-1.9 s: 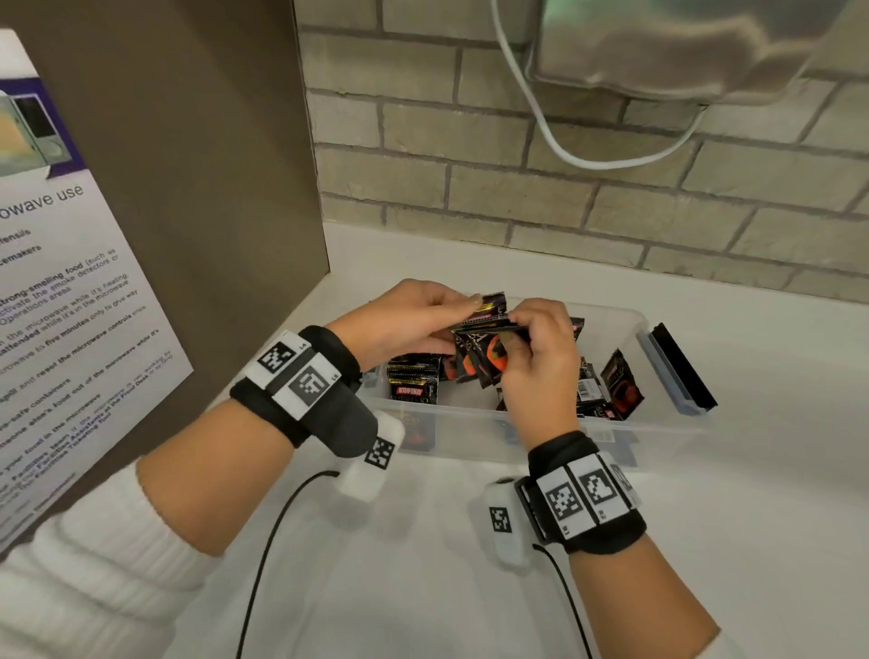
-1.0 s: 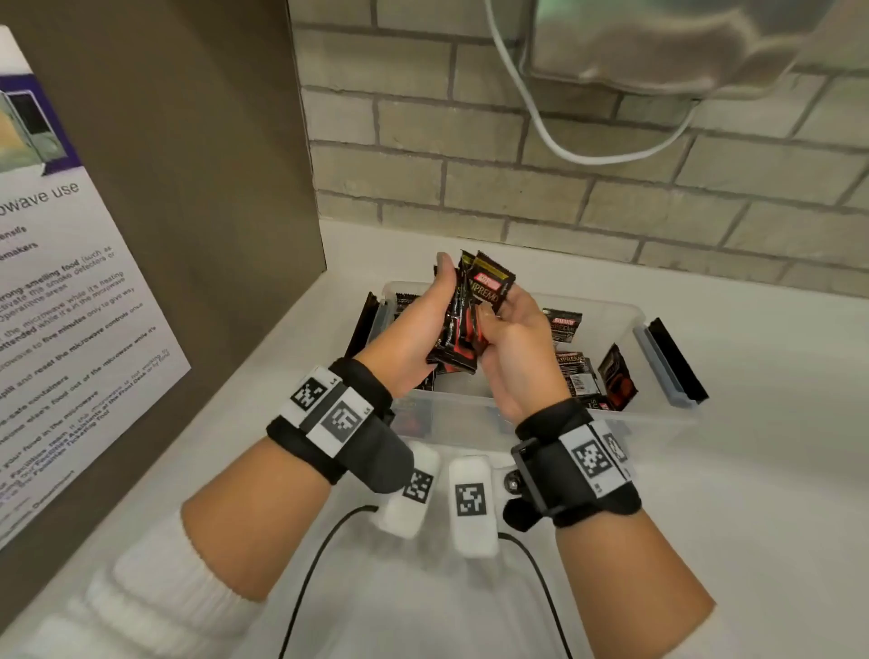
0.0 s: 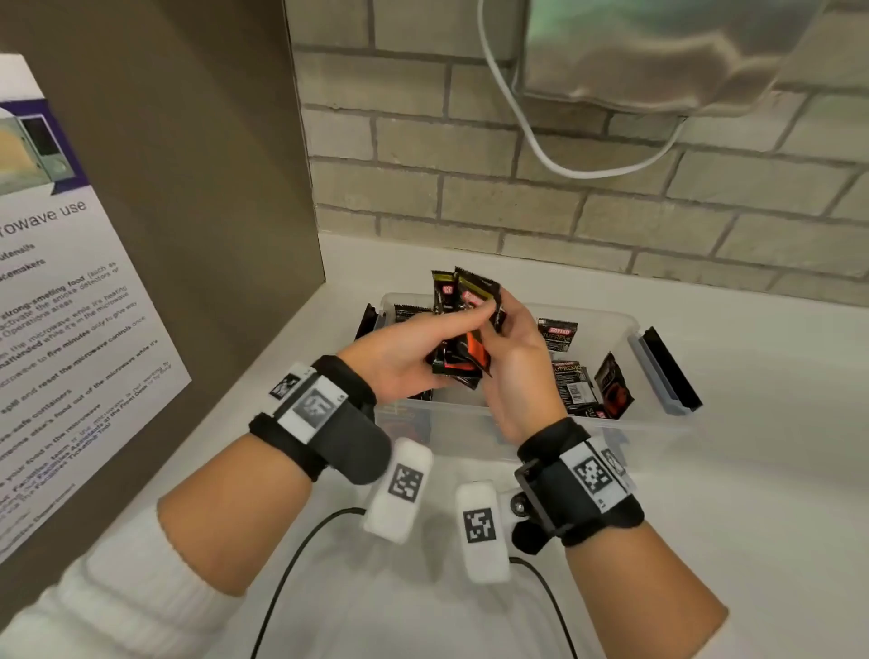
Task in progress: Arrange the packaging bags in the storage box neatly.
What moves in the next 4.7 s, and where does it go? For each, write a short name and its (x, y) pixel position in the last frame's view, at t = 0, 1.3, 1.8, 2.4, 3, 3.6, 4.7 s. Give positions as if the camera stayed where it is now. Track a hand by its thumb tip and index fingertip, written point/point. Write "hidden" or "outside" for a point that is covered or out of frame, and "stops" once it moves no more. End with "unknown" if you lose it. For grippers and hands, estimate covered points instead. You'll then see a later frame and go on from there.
bunch of black coffee sachets: (464, 323) (465, 337) (472, 333) (452, 335) (476, 373) (451, 367) (446, 384)
left hand: (493, 309)/(509, 318) (506, 311)/(496, 325) (476, 334)/(475, 326) (441, 337)/(435, 349) (391, 331)/(374, 328) (386, 334)/(374, 319) (386, 336)/(374, 319)
right hand: (477, 324)/(484, 286) (421, 380)/(481, 258) (455, 359)/(472, 298) (468, 328)/(503, 291) (452, 365)/(489, 368) (457, 346)/(455, 343) (552, 358)/(567, 360)

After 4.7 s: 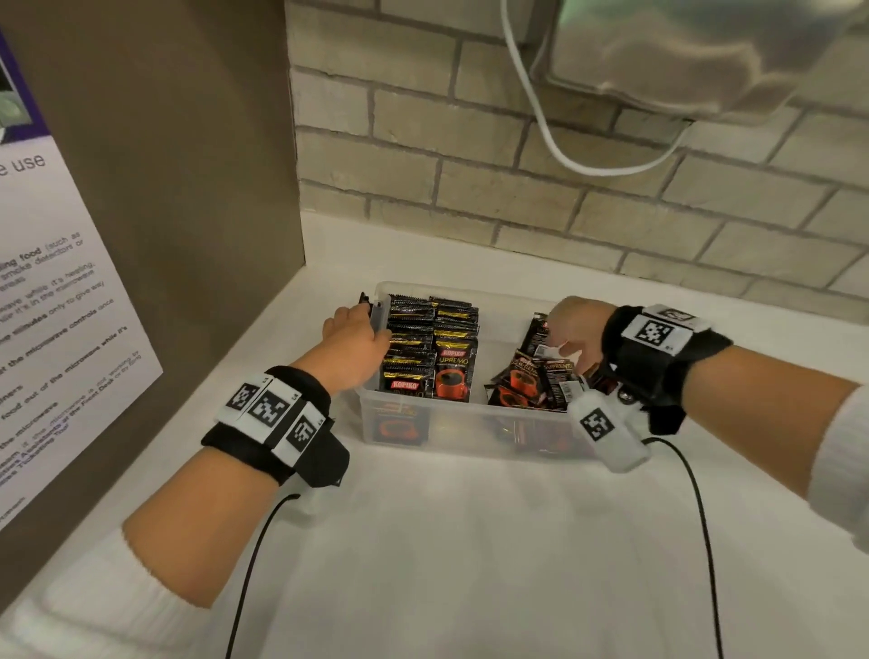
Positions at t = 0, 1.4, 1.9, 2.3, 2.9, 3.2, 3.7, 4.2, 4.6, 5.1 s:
bunch of black coffee sachets: (546, 347) (592, 273) (480, 297) (457, 314) (459, 330) (477, 333) (509, 319) (498, 309) (516, 308) (459, 329)
left hand: (385, 328)/(370, 309) (390, 324)/(375, 297) (493, 295)/(499, 296) (462, 303)/(478, 311) (477, 337)/(473, 321) (466, 328)/(476, 329) (470, 322)/(453, 343) (491, 341)/(487, 296) (456, 323)/(429, 255) (429, 274)/(480, 299)
right hand: (555, 356)/(568, 358) (612, 284)/(618, 275) (492, 320)/(485, 301) (493, 327)/(500, 288) (500, 321)/(487, 304) (527, 316)/(520, 311) (541, 314)/(541, 294) (518, 302)/(533, 275) (525, 317)/(554, 289) (468, 332)/(479, 288)

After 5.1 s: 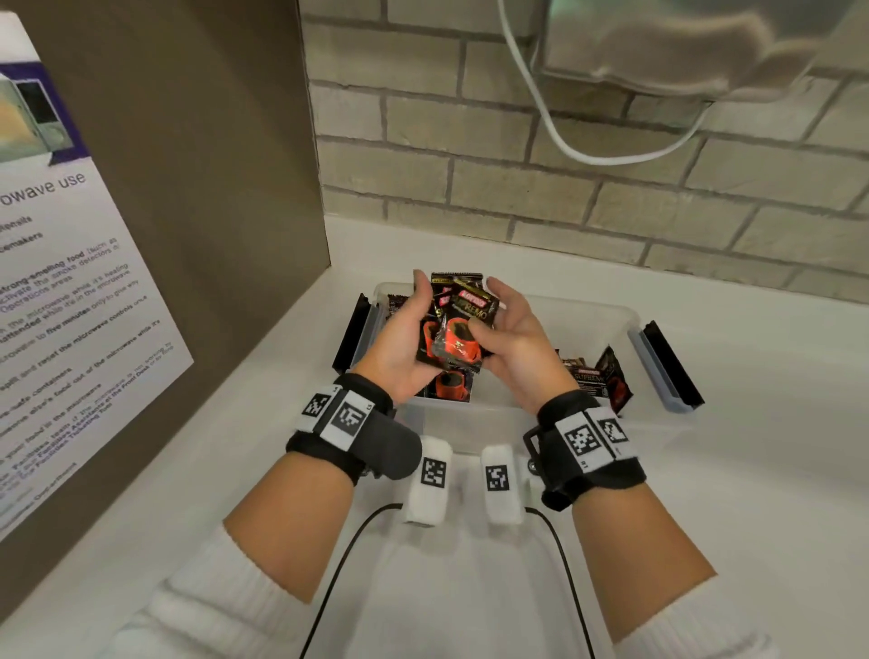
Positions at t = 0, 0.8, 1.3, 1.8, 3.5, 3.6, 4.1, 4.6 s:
bunch of black coffee sachets: (458, 322) (456, 328) (451, 340) (471, 331) (449, 372) (450, 373) (451, 380) (451, 380)
left hand: (425, 269)/(477, 292) (468, 287)/(495, 309) (455, 271)/(487, 302) (489, 325)/(495, 317) (390, 330)/(369, 295) (390, 330)/(369, 296) (401, 325)/(393, 290) (432, 330)/(438, 335)
right hand: (466, 325)/(481, 283) (441, 369)/(457, 276) (425, 374)/(438, 285) (460, 361)/(464, 296) (459, 380)/(464, 376) (458, 381)/(469, 375) (472, 388)/(470, 376) (476, 369)/(469, 362)

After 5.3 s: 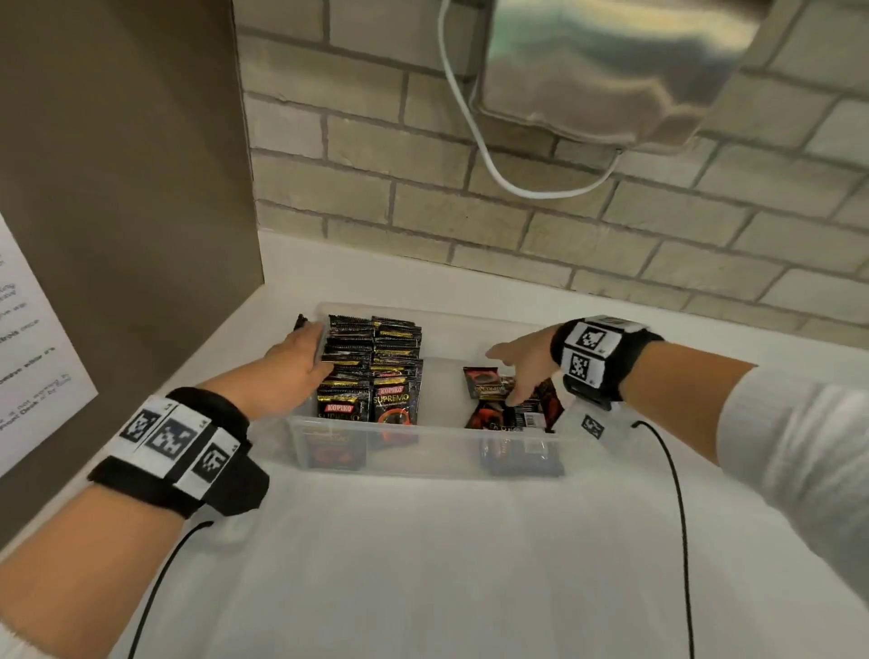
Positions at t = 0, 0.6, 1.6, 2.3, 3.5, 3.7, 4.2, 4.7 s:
bunch of black coffee sachets: (505, 398) (510, 411) (507, 320) (435, 325) (373, 314) (380, 317) (421, 339) (482, 339)
left hand: (331, 363)/(326, 329) (330, 362)/(325, 323) (474, 340)/(446, 288) (430, 320)/(421, 313) (377, 310)/(366, 306) (385, 313)/(376, 314) (417, 341)/(399, 324) (385, 319)/(386, 318)
right hand: (505, 398)/(498, 344) (528, 431)/(502, 400) (510, 319)/(516, 308) (444, 336)/(435, 323) (477, 335)/(477, 320) (503, 327)/(483, 317) (456, 345)/(450, 319) (494, 340)/(499, 325)

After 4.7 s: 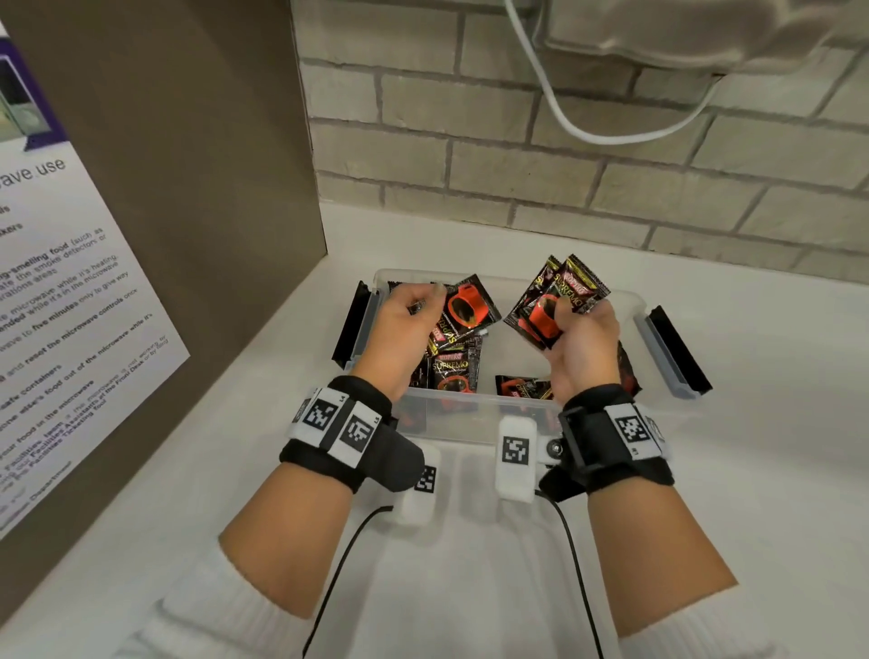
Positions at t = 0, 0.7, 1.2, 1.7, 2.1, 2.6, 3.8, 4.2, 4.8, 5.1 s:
bunch of black coffee sachets: (543, 303) (484, 325) (524, 298) (495, 305) (496, 296) (462, 302) (473, 343) (463, 355) (449, 370) (450, 373)
left hand: (440, 283)/(442, 284) (447, 261)/(458, 256) (433, 290)/(403, 227) (448, 301)/(475, 299) (451, 251)/(467, 239) (482, 259)/(513, 283) (445, 325)/(437, 287) (415, 316)/(440, 319) (436, 343)/(454, 328) (404, 330)/(456, 316)
right hand: (556, 305)/(563, 288) (485, 310)/(485, 313) (526, 301)/(523, 271) (504, 311)/(499, 279) (493, 297)/(492, 260) (432, 357)/(458, 232) (489, 346)/(484, 336) unknown

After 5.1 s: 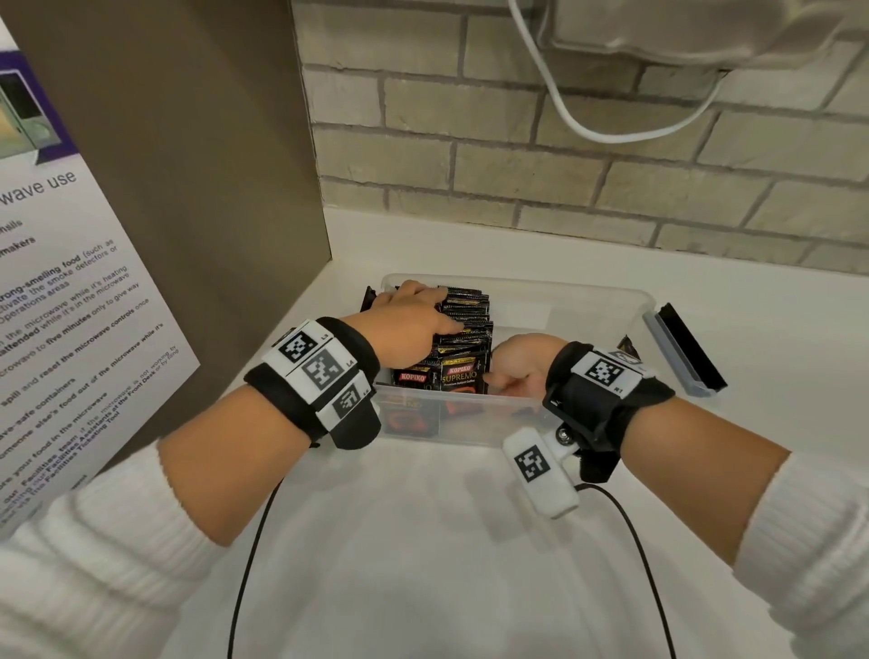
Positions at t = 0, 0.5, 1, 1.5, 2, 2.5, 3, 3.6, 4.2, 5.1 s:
bunch of black coffee sachets: hidden (580, 392) (580, 392) (587, 384) (554, 295) (503, 313) (503, 306) (520, 282) (522, 316) (474, 328)
left hand: (415, 334)/(466, 319) (414, 311)/(441, 292) (404, 323)/(408, 291) (403, 323)/(408, 294) (517, 273)/(526, 283) (483, 309)/(498, 296) (476, 310)/(476, 292) (488, 299)/(492, 309) (507, 301)/(508, 272) (487, 290)/(513, 298)
right hand: (491, 383)/(479, 376) (571, 325)/(566, 317) (588, 394)/(564, 342) (581, 392)/(576, 378) (543, 286)/(531, 264) (509, 320)/(513, 313) (556, 318)/(586, 286) (490, 292)/(508, 283) (536, 325)/(560, 276) (486, 337)/(481, 272)

